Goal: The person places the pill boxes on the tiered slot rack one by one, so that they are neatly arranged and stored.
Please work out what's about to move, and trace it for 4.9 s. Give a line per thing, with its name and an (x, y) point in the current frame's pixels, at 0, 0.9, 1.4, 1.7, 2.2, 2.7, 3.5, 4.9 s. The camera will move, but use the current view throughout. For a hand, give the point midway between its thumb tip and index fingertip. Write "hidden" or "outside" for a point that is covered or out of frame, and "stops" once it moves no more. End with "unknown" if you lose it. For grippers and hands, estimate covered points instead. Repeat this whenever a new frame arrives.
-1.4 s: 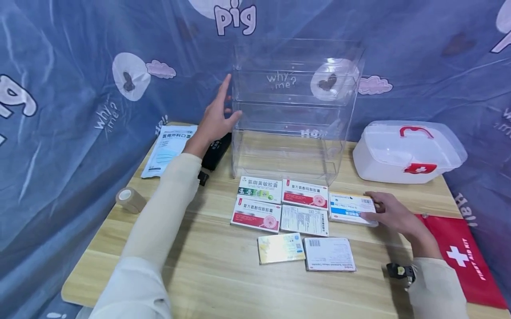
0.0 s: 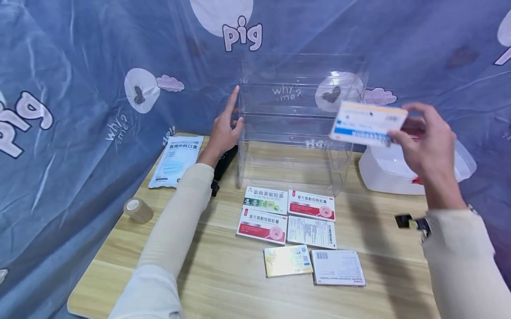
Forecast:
white, blue and orange pill box: (368, 125) (302, 64) (269, 64) stops
white barcode pill box with red edge: (338, 268) (338, 268) (338, 268) (338, 268) (338, 268) (338, 268) (338, 270) (346, 64)
right hand: (402, 119) (331, 51) (297, 50) (296, 50) (335, 72) (362, 207) (364, 269) (380, 55)

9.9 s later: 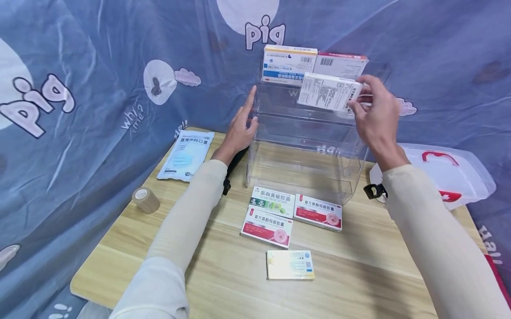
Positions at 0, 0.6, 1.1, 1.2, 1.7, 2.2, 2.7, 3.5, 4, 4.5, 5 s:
white pill box with black text: (329, 93) (312, 102) (282, 100) stops
yellow and white pill box: (290, 265) (290, 265) (290, 265) (290, 265) (290, 265) (290, 265) (293, 267) (326, 220) (346, 121) (341, 95) (333, 106)
right hand: (361, 90) (339, 96) (310, 93) (310, 93) (329, 130) (307, 243) (306, 269) (349, 218) (374, 120) (369, 86) (359, 95)

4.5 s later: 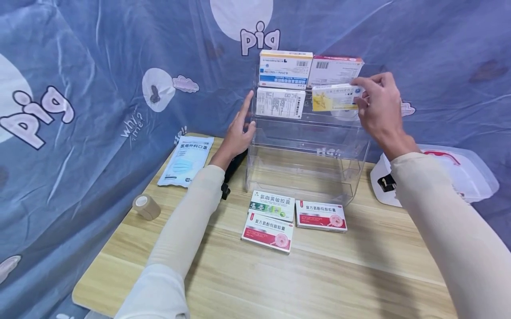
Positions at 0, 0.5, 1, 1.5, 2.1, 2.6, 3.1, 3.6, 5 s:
yellow and white pill box: (337, 97) (330, 108) stops
red and white pill box: (321, 215) (321, 215) (321, 215) (321, 215) (322, 217) (344, 238) (340, 237) (337, 169) (278, 131)
right hand: (364, 87) (355, 97) (349, 99) (347, 174) (349, 226) (368, 236) (365, 231) (368, 167) (304, 124)

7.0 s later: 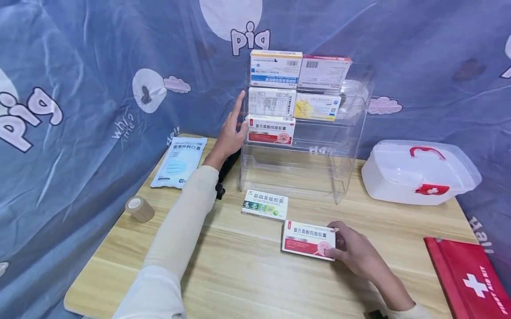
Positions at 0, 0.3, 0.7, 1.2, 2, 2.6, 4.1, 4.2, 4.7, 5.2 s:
red and white pill box: (308, 240) (315, 230) (327, 175) (332, 126) (323, 133) stops
green and white pill box: (265, 205) (265, 205) (265, 205) (265, 205) (265, 205) (265, 205) (300, 218) (300, 220) (317, 165) (314, 153)
right hand: (330, 242) (343, 228) (357, 173) (367, 119) (354, 126) (347, 129) (320, 218) (322, 216) (347, 164) (345, 149)

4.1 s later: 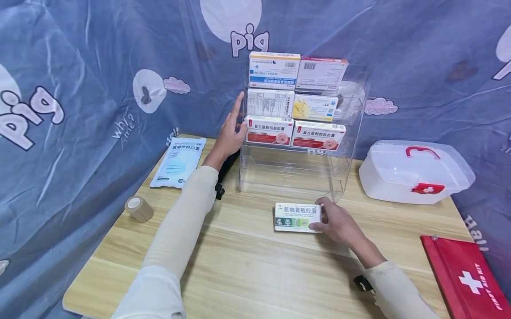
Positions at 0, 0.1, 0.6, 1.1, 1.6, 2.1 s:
green and white pill box: (298, 217) (298, 219) (315, 164) (312, 152) (300, 160) (269, 158)
right hand: (317, 217) (320, 214) (344, 164) (342, 149) (329, 154) (298, 157)

